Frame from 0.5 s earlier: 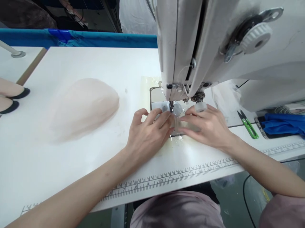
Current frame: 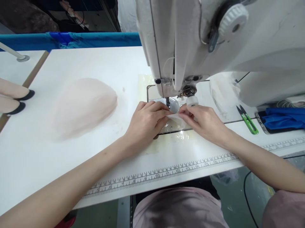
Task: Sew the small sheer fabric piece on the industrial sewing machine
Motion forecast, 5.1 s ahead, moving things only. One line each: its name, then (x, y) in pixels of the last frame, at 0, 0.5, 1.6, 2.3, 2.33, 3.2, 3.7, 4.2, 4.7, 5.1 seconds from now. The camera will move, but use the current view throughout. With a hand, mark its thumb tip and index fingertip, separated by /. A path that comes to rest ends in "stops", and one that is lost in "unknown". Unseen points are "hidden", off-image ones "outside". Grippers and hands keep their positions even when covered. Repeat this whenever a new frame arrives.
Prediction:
small sheer fabric piece: (173, 118) (171, 111) (170, 115) (169, 115) (169, 115) (169, 113) (168, 109) (163, 114) (168, 114) (168, 115)
left hand: (167, 114)/(172, 115) (167, 110)/(172, 116) (165, 121)/(173, 114) (166, 124)/(171, 117) (166, 124)/(171, 117) (169, 120)/(172, 113) (164, 120)/(167, 110) (156, 114)/(156, 103) (170, 125)/(170, 114) (170, 127)/(172, 112)
right hand: (179, 117)/(179, 115) (180, 108)/(177, 110) (181, 113)/(177, 117) (175, 120)/(172, 113) (175, 120)/(172, 113) (175, 116)/(172, 111) (178, 110)/(178, 107) (188, 117)/(175, 117) (185, 119)/(173, 120) (185, 117)/(173, 115)

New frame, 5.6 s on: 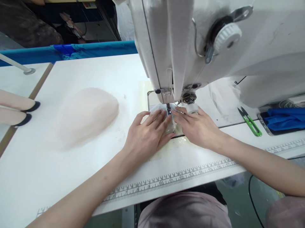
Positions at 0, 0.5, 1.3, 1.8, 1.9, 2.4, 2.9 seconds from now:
small sheer fabric piece: (169, 120) (167, 116) (167, 115) (166, 114) (166, 114) (167, 113) (165, 109)
left hand: (173, 132)/(173, 117) (173, 138)/(174, 124) (174, 136)/(174, 122) (172, 138)/(172, 125) (172, 139)/(171, 127) (170, 136)/(171, 122) (169, 128)/(170, 114)

